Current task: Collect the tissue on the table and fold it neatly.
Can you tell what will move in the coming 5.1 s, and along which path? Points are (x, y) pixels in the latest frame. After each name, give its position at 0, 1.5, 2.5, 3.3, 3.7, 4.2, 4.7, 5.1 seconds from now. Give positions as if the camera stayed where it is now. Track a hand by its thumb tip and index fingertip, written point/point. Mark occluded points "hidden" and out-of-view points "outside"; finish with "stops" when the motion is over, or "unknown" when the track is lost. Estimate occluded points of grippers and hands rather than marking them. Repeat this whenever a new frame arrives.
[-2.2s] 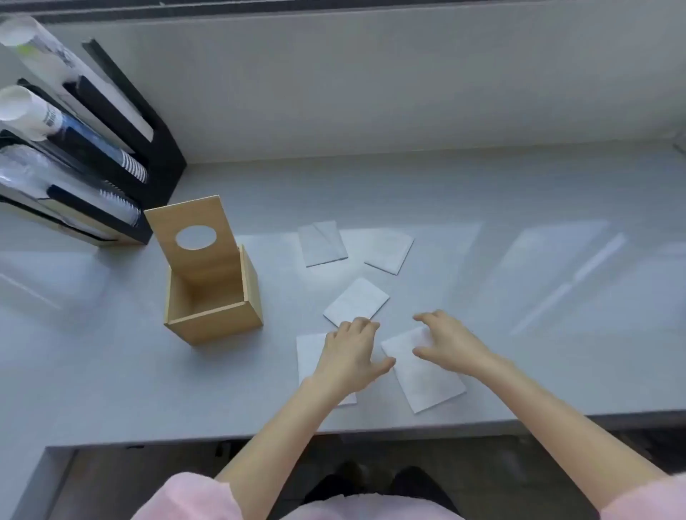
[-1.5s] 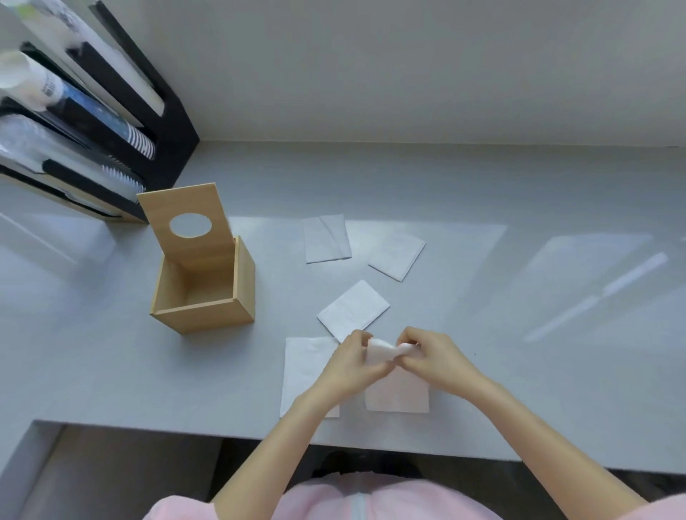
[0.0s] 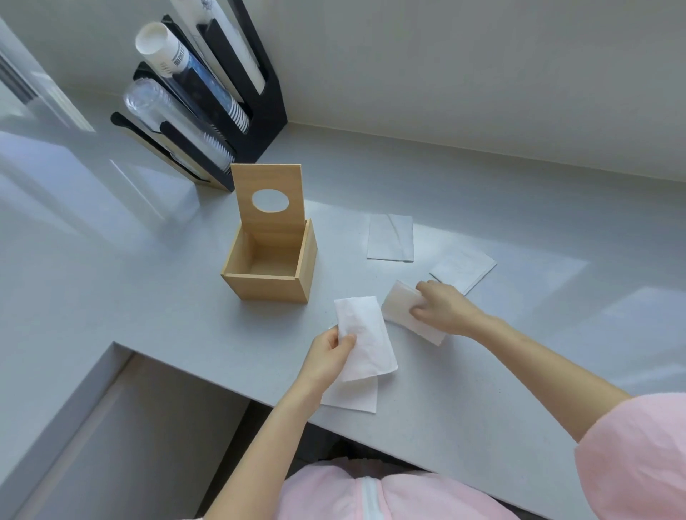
white folded tissue: (364, 338) (351, 351) (310, 356) (325, 329) (335, 326) (391, 328) (409, 291) (408, 287)
white folded tissue: (415, 312) (355, 343) (314, 352) hidden hidden hidden hidden hidden
white folded tissue: (352, 390) (352, 390) (353, 376) (358, 363) (366, 361) (398, 325) (423, 274) (422, 267)
left hand: (354, 329)/(367, 331) (342, 342)/(354, 339) (303, 348)/(312, 340) (335, 337)/(355, 339) (341, 328)/(370, 332) (377, 320)/(397, 315) (395, 284)/(413, 279) (395, 280)/(410, 276)
right hand: (418, 306)/(425, 310) (366, 335)/(360, 324) (378, 349)/(373, 344) (377, 333)/(370, 331) (381, 335)/(374, 327) (402, 307)/(400, 303) (479, 265)/(488, 255) (481, 273)/(490, 266)

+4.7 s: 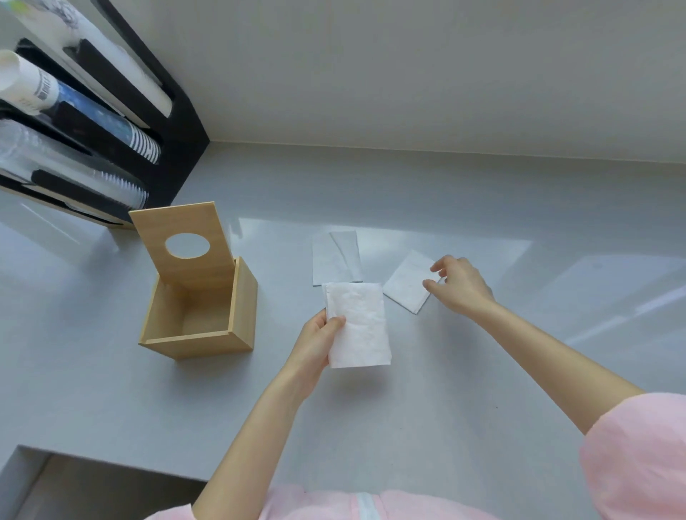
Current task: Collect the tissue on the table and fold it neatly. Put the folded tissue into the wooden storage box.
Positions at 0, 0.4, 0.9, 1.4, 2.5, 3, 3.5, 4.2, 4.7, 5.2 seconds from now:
white folded tissue: (357, 326) (356, 320) (353, 324) (354, 327) (327, 304) (319, 307) (323, 308) (328, 314) (332, 319) (339, 347)
white folded tissue: (413, 282) (409, 281) (406, 277) (366, 316) (331, 304) (323, 307) (325, 308) hidden hidden hidden
creased white tissue: (337, 258) (337, 258) (337, 258) (337, 258) (337, 258) (338, 255) (341, 242) (341, 308) (334, 316) (340, 343)
left hand: (343, 317)/(360, 311) (342, 313)/(358, 305) (338, 316)/(352, 307) (350, 313)/(367, 304) (320, 300)/(330, 290) (311, 297)/(322, 291) (315, 299)/(327, 292) (310, 287)/(340, 292) (327, 311)/(337, 301) (330, 340)/(338, 328)
right hand: (428, 278)/(436, 264) (432, 284)/(440, 273) (424, 275)/(420, 269) (377, 308)/(380, 309) (360, 266)/(368, 260) (355, 266)/(357, 264) (360, 260)/(362, 244) (356, 324)/(353, 311) (356, 327)/(363, 304) (362, 362)/(355, 361)

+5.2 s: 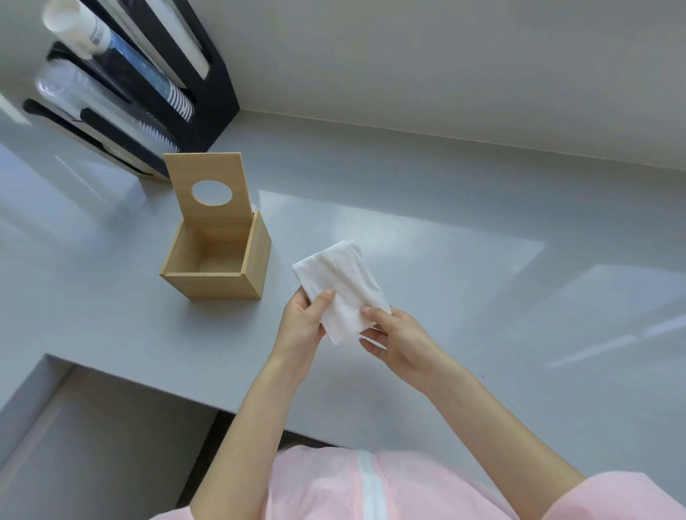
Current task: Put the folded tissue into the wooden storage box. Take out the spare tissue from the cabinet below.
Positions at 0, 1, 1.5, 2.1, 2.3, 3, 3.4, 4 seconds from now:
white folded tissue: (341, 293) (218, 264) (210, 243) (213, 255) (215, 258) stops
creased white tissue: (342, 292) (219, 264) (211, 243) (213, 255) (215, 258) stops
wooden tissue box with hinged lid: (218, 252) (218, 252) (218, 252) (218, 252) (218, 252) (218, 252) (226, 254) (235, 256)
left hand: (333, 288)/(342, 278) (187, 241)/(192, 243) (186, 223)/(182, 228) (187, 244)/(194, 233) (188, 248)/(199, 236) (186, 237)/(197, 215) (182, 243)/(190, 226) (170, 245)/(181, 225)
right hand: (360, 311)/(354, 310) (257, 250)/(248, 252) (241, 221)/(249, 225) (246, 234)/(234, 242) (245, 243)/(230, 253) (244, 234)/(256, 219) (249, 243)/(262, 239) (241, 257)/(261, 247)

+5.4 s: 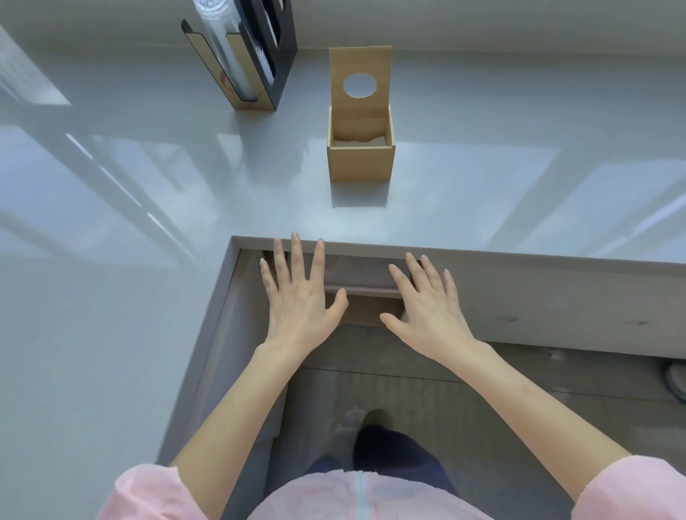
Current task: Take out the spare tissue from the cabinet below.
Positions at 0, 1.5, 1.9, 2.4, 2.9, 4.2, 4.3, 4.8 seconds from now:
stack of white tissues: hidden (320, 259) (320, 259) (320, 259) (320, 258) (317, 293) (312, 298) (316, 308)
left hand: (339, 285)/(313, 234) (321, 291)/(311, 267) (323, 287)/(315, 266) (321, 269)/(313, 262) (319, 263)/(319, 265) (318, 302)/(321, 295) (314, 307)/(317, 299) (321, 314)/(322, 302)
right hand: (381, 308)/(391, 259) (343, 305)/(350, 277) (345, 293)/(354, 275) (338, 273)/(344, 260) (328, 256)/(342, 237) (330, 298)/(326, 293) (330, 302)/(326, 299) (334, 312)/(334, 302)

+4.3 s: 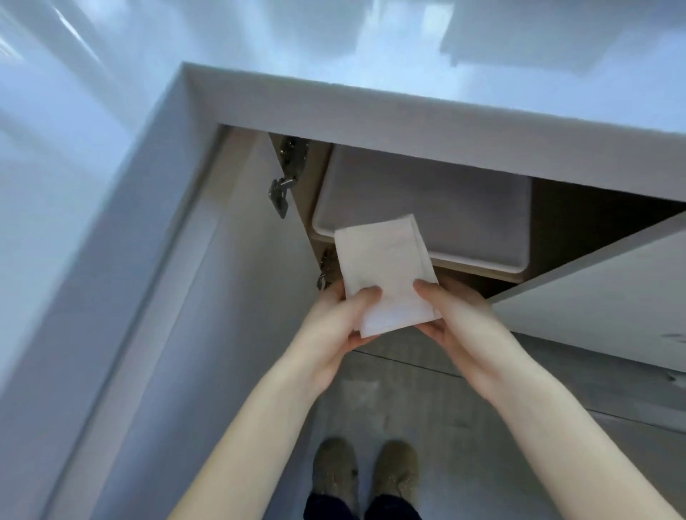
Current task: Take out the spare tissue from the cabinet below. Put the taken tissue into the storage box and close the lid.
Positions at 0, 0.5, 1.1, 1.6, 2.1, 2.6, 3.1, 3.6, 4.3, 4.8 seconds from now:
stack of white tissues: (386, 276) (443, 338) hidden hidden hidden hidden hidden outside outside outside
left hand: (379, 289)/(382, 272) (428, 337)/(422, 297) unknown
right hand: (414, 284)/(401, 273) (471, 340)/(455, 301) unknown

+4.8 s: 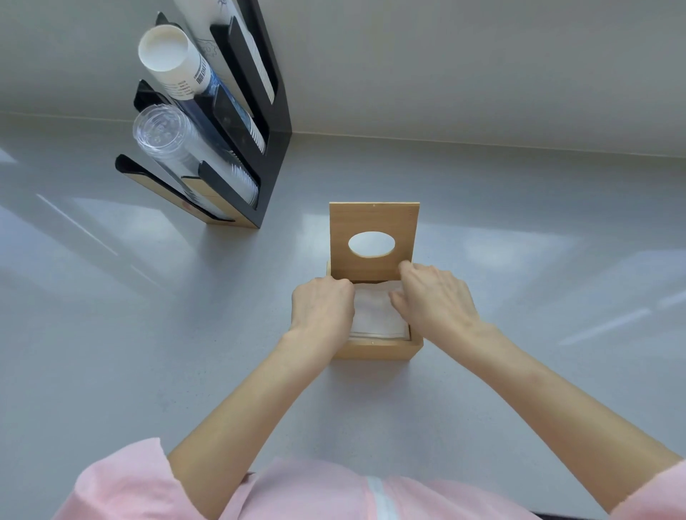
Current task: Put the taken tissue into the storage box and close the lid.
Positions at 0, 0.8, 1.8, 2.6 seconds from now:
left hand: (331, 292)/(333, 308) (357, 308)/(368, 296) (351, 214)/(347, 211) (349, 288)/(354, 268)
right hand: (402, 279)/(411, 283) (388, 303)/(377, 304) (420, 228)/(418, 214) (423, 301)/(411, 273)

